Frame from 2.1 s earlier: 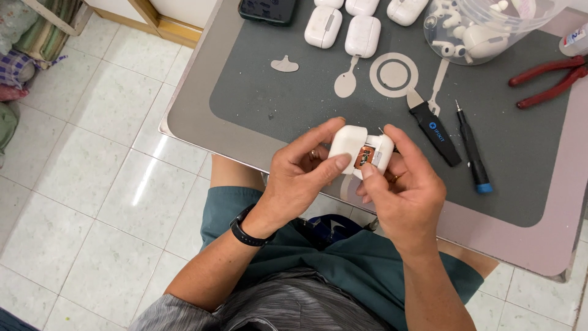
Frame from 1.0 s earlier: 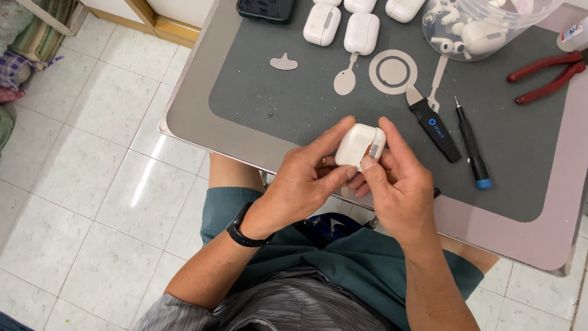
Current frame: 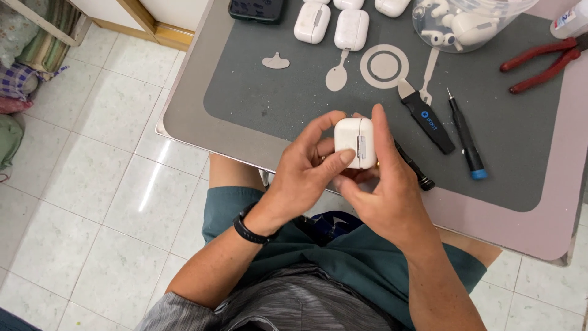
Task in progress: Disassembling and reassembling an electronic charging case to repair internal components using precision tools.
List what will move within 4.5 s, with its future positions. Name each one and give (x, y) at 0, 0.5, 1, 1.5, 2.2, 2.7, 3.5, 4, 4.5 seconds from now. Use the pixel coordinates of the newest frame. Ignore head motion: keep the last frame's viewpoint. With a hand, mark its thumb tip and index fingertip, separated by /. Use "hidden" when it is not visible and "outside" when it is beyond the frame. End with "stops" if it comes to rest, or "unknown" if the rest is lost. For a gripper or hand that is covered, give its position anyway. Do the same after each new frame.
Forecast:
white earbud charging case: (355, 143) (348, 143) (346, 140) (349, 160) (341, 156) (359, 133) (361, 150) (367, 168) (350, 171)
left hand: (348, 154)/(346, 120) (345, 152)/(354, 118) (343, 144)/(353, 111) (339, 173)/(356, 129) (338, 169)/(347, 134) (355, 155)/(359, 111) (344, 134)/(356, 126) (356, 173)/(359, 166) (338, 155)/(341, 148)
right hand: (338, 177)/(377, 108) (338, 167)/(374, 125) (348, 154)/(367, 130) (356, 171)/(359, 148) (348, 152)/(353, 144) (348, 156)/(351, 166) (348, 171)/(350, 159) (341, 182)/(349, 156) (333, 186)/(345, 160)

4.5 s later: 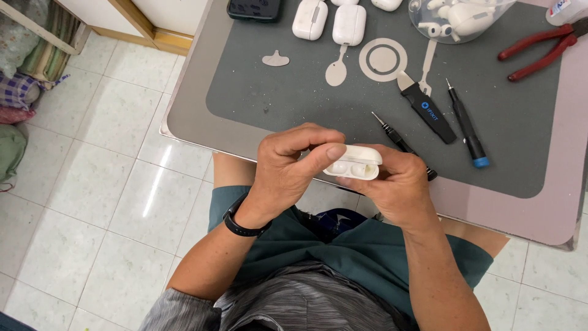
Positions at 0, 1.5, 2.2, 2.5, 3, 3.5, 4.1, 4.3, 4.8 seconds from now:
white earbud charging case: (354, 163) (344, 162) (342, 165) (352, 164) (350, 158) (353, 163) (342, 167) (357, 164) (341, 163)
left hand: (342, 146)/(345, 140) (347, 152)/(344, 139) (329, 128)/(338, 127) (338, 137)/(342, 135) (348, 148)/(352, 132) (344, 145)/(350, 133) (334, 137)/(342, 134) (343, 146)/(349, 138) (324, 140)/(328, 142)
right hand: (338, 180)/(348, 153) (344, 165)/(341, 156) (342, 169)/(343, 159) (347, 165)/(348, 151) (352, 161)/(352, 148) (351, 165)/(349, 159) (343, 174)/(346, 167) (351, 167)/(349, 160) (353, 166)/(352, 159)

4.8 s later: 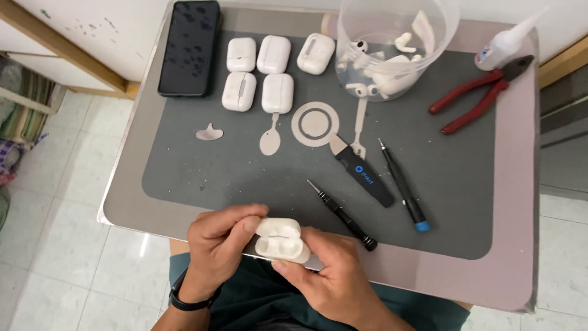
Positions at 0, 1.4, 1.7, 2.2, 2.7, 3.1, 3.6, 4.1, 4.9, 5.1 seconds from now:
white earbud charging case: (280, 241) (378, 46) stops
white earbud charging case: (277, 93) (277, 93) (285, 89) (280, 217) (277, 228) (272, 239) (280, 227) (234, 195) (220, 202) (215, 206)
black iFixit pry tool: (362, 172) (362, 172) (362, 172) (362, 172) (362, 172) (362, 172) (362, 172) (362, 172) (328, 192) (257, 239)
left hand: (256, 223)/(263, 221) (304, 77)/(275, 82) (281, 104)/(283, 64) (269, 214)/(264, 208) (249, 208)/(258, 234) (243, 222)/(259, 234) (268, 261)/(265, 222) (238, 205)/(240, 191) (196, 174)/(224, 176) (185, 179)/(220, 176)
right hand: (279, 259)/(282, 245) (286, 255)/(280, 233) (286, 247)/(284, 221) (274, 232)/(280, 220) (279, 247)/(286, 226) (275, 254)/(282, 231) (278, 246)/(287, 227) (377, 206)/(383, 196) (328, 210)/(335, 189) (259, 258)/(259, 228)

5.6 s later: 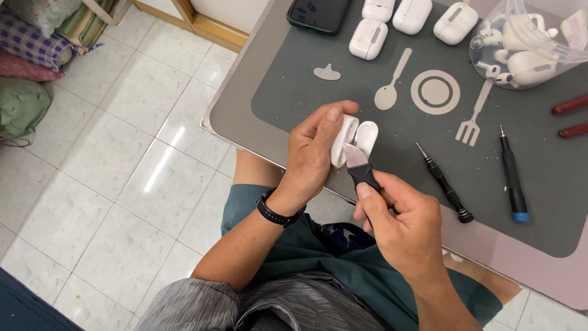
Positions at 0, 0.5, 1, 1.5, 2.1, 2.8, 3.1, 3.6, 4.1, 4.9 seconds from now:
white earbud charging case: (349, 142) (360, 147) (368, 147) (366, 140) (365, 142) (362, 140) (360, 148) (356, 145) (360, 148) (351, 136)
black iFixit pry tool: (363, 177) (367, 184) (384, 170) (376, 160) (384, 166) (462, 148) (472, 168) (472, 168) (472, 168) (457, 156)
left hand: (337, 109)/(358, 112) (351, 121)/(364, 115) (376, 132)/(373, 120) (375, 124)/(361, 114) (372, 123)/(367, 114) (361, 116)/(367, 115) (359, 123)/(367, 120) (353, 118)/(363, 117) (362, 118)/(369, 109) (356, 117)/(355, 109)
right hand: (364, 188)/(371, 217) (369, 189)/(362, 211) (380, 171)/(390, 202) (372, 165)/(383, 190) (376, 165)/(392, 197) (447, 147)/(467, 153) (359, 156)/(375, 126) (369, 154)/(367, 143) (364, 161)/(363, 154) (465, 173)/(463, 165)

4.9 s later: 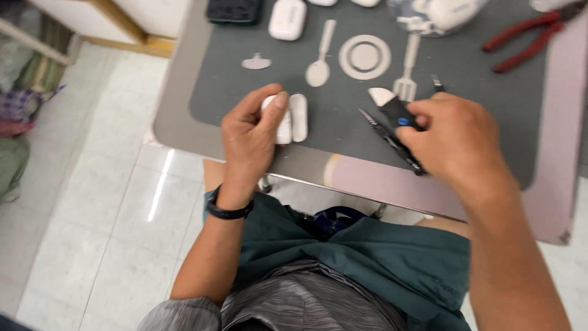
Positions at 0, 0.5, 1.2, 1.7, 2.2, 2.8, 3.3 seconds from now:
white earbud charging case: (284, 119) (284, 118) (289, 122) (292, 119) (269, 112) (229, 116) (234, 112)
white case lid with earbud tray: hidden hidden hidden (311, 115) (308, 120) (283, 105) (232, 78)
black iFixit pry tool: (399, 115) (322, 149) (309, 154) (306, 142) (398, 100) (398, 111) (398, 111)
left hand: (282, 99)/(282, 91) (269, 92)/(285, 93) (281, 97)/(292, 104) (285, 94)/(289, 103) (271, 84)/(280, 88) (207, 89)/(227, 81) (218, 82)/(244, 77)
right hand: (409, 130)/(408, 122) (331, 161)/(325, 140) (310, 169)/(321, 188) (310, 162)/(315, 142) (398, 113)/(409, 121) (291, 106)/(293, 83) (310, 148)/(306, 133)

